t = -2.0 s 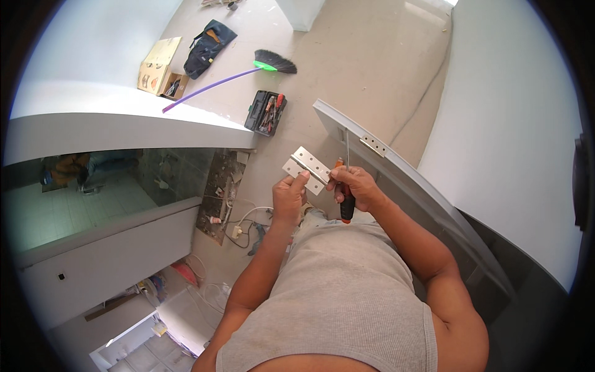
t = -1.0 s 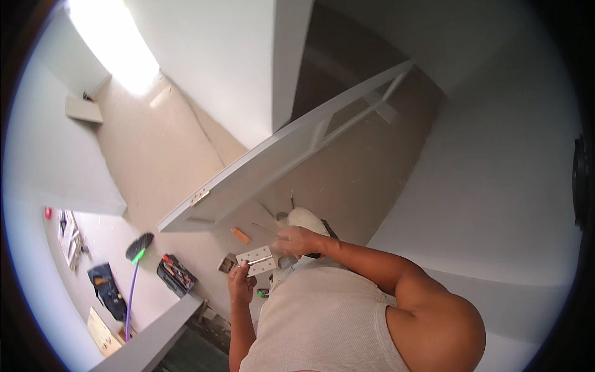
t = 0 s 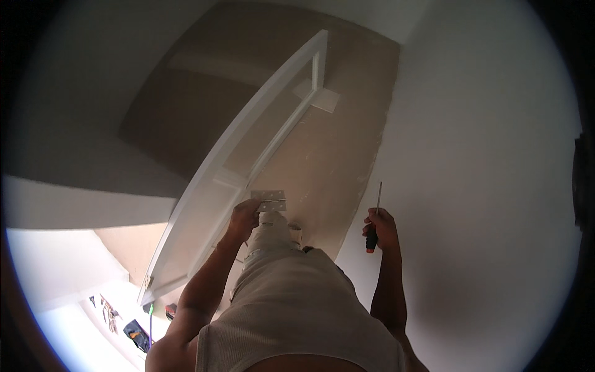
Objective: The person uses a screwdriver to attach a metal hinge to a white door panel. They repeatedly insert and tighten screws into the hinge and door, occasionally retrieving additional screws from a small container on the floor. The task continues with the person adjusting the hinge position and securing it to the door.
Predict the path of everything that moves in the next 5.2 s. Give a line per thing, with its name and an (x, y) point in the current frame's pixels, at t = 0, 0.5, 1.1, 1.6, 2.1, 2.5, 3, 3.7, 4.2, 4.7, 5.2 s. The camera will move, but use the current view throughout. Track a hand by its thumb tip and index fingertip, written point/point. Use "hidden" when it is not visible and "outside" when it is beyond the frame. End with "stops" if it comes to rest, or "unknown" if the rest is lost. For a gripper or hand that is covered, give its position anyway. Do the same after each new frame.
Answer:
silver metal hinge: (270, 200) (314, 138) (313, 83) (300, 74) (298, 76) (298, 74) (298, 75) (298, 77) (297, 77) (297, 66) (297, 66)
red and black screwdriver: (375, 225) (375, 223) (409, 134) (406, 75) (383, 44) (351, 10) (335, 15) (288, 41) (300, 26) (301, 25) (306, 17)
left hand: (256, 200)/(254, 210) (304, 136)/(298, 144) (305, 91)/(307, 96) (295, 83)/(298, 86) (293, 88)/(298, 89) (293, 83)/(298, 88) (294, 82)/(298, 88) (294, 82)/(303, 92) (298, 85)/(304, 94) (315, 57)/(313, 57) (307, 46)/(303, 48)
right hand: (369, 214)/(367, 212) (370, 213)/(370, 217) (403, 131)/(404, 133) (401, 75)/(404, 78) (385, 47)/(387, 48) (343, 12)/(345, 13) (330, 19)/(331, 20) (289, 47)/(289, 44) (302, 31)/(301, 31) (304, 22)/(301, 29) (310, 11)/(305, 19)

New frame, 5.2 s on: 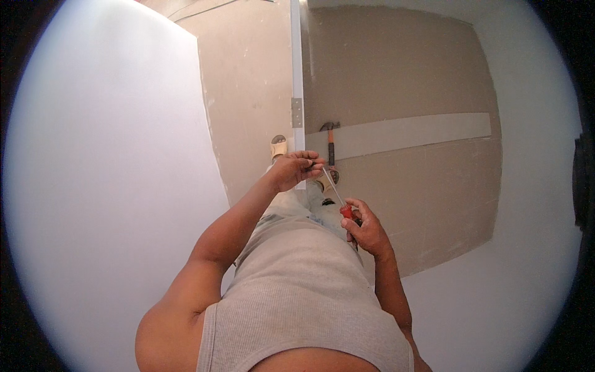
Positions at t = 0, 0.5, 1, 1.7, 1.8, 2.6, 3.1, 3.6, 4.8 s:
red and black screwdriver: (345, 209) (347, 209) (345, 205) (334, 182) (338, 180) (355, 191) (358, 188) (360, 189) (355, 186)
small black screw: hidden hidden hidden (312, 129) (317, 123) (345, 133) (348, 129) (349, 132) (341, 129)
left hand: (310, 156)/(316, 155) (317, 159)/(322, 163) (316, 158)/(318, 164) (305, 129)/(311, 138) (298, 127)/(301, 134) (301, 118)/(292, 118) (297, 120)/(290, 119) (304, 119)/(295, 125) (300, 115)/(291, 119)
right hand: (343, 222)/(347, 205) (346, 223)/(349, 206) (343, 218)/(350, 197) (333, 192)/(337, 180) (336, 191)/(340, 178) (353, 201)/(358, 190) (356, 195)/(359, 185) (359, 199)/(364, 187) (353, 195)/(358, 184)

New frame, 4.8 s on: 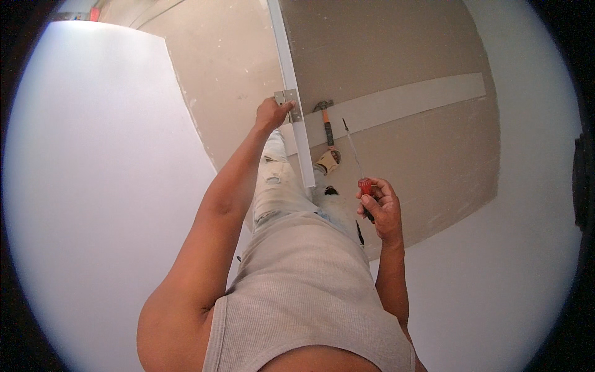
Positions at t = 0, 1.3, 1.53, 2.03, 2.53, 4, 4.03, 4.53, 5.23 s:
silver metal hinge: (289, 105) (292, 107) (294, 108) (295, 106) stops
red and black screwdriver: (364, 184) (343, 162) (338, 158) (333, 150) (331, 149) (322, 128) (323, 128) (321, 134) (320, 133)
small black screw: (345, 124) (309, 122) (304, 122) (300, 121) (300, 123) (291, 119) stops
left hand: (293, 104)/(284, 109) (296, 104)/(292, 107) (297, 104)/(292, 106) (299, 105)/(294, 105) (301, 105)/(295, 107) (307, 111)/(303, 113) stops
right hand: (364, 195)/(367, 181) (343, 175)/(349, 159) (338, 171)/(345, 154) (334, 163)/(340, 146) (332, 161)/(339, 149) (328, 140)/(328, 133) (329, 140)/(330, 133) (323, 142)/(330, 136) (322, 139)/(331, 134)

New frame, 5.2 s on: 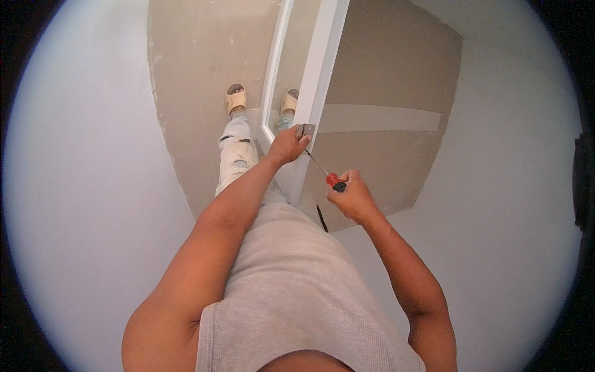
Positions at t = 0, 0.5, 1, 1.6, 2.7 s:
right hand: (335, 187)/(338, 181) (343, 183)/(347, 180) (327, 185)/(328, 187) (333, 190)/(334, 193) (324, 198)/(332, 186)

